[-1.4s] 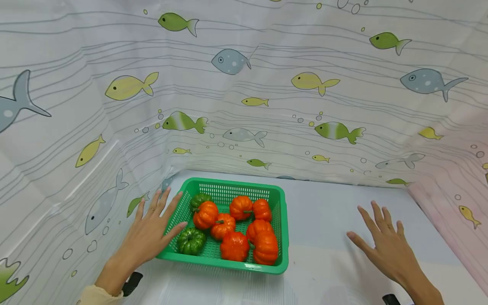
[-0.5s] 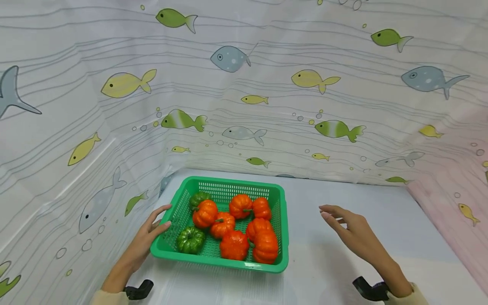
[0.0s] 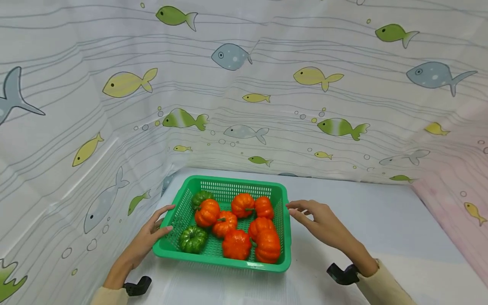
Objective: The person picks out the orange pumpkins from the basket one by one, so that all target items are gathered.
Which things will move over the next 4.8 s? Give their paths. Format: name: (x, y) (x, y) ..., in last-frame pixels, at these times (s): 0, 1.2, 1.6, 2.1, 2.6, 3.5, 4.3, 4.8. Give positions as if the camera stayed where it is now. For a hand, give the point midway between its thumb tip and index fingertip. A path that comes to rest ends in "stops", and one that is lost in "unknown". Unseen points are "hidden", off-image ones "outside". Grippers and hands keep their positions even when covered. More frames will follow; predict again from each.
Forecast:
orange pumpkin: (268, 247) (266, 246) (265, 245) (265, 238) (271, 225) (302, 213) (322, 217) (329, 217)
green plastic basket: (227, 222) (227, 222) (226, 222) (226, 222) (226, 222) (229, 222) (235, 221) (240, 221)
right hand: (284, 210) (255, 249) (257, 250) (256, 241) (265, 224) (297, 213) (317, 216) (326, 216)

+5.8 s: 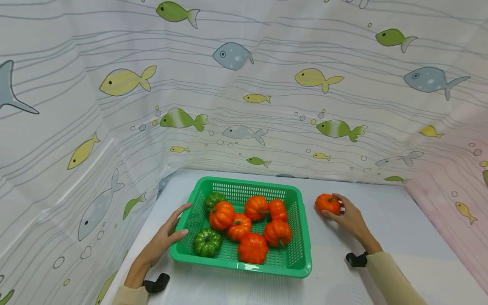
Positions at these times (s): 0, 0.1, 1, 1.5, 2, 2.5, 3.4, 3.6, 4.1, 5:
orange pumpkin: (222, 215) (222, 215) (222, 215) (222, 215) (222, 215) (222, 215) (224, 217) (223, 217) (221, 217) (238, 203)
right hand: (324, 203) (325, 203) (319, 187) (290, 189) (267, 195) (243, 201) (215, 215) (212, 216) (210, 218) (224, 202)

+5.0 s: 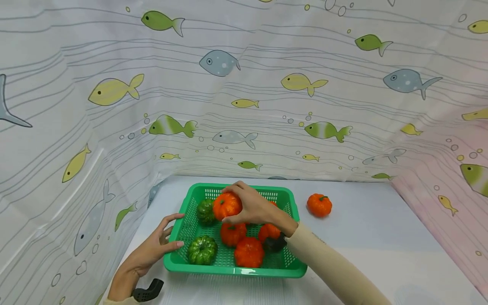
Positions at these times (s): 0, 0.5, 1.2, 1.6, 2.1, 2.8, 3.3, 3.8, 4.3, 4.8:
orange pumpkin: (227, 207) (242, 201) (271, 196) (288, 197) (305, 200) (327, 201) (339, 203) (348, 205) stops
right hand: (217, 207) (233, 201) (263, 195) (280, 197) (300, 199) (322, 199) (335, 201) (346, 202) stops

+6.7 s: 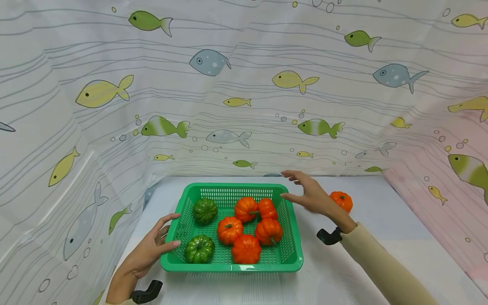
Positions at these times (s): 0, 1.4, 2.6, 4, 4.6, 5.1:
orange pumpkin: (230, 230) (229, 231) (221, 225) (254, 197) (278, 195) (305, 192)
right hand: (278, 186) (223, 233) (212, 227) (247, 197) (273, 195) (301, 192)

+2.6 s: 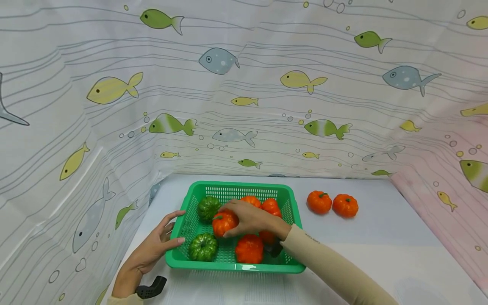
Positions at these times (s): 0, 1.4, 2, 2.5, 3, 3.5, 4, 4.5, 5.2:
orange pumpkin: (226, 224) (259, 197) (283, 196) (311, 194) (337, 194) (361, 196) (374, 199) (373, 205) (373, 208)
right hand: (216, 225) (253, 196) (278, 196) (306, 194) (334, 193) (359, 193) (370, 197) (370, 203) (370, 205)

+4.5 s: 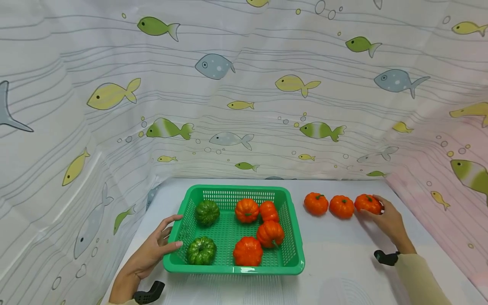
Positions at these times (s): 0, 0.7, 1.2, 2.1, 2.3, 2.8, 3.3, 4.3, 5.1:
right hand: (366, 203) (366, 206) (365, 193) (313, 179) (301, 180) (275, 182) (251, 194) (239, 215) (234, 222)

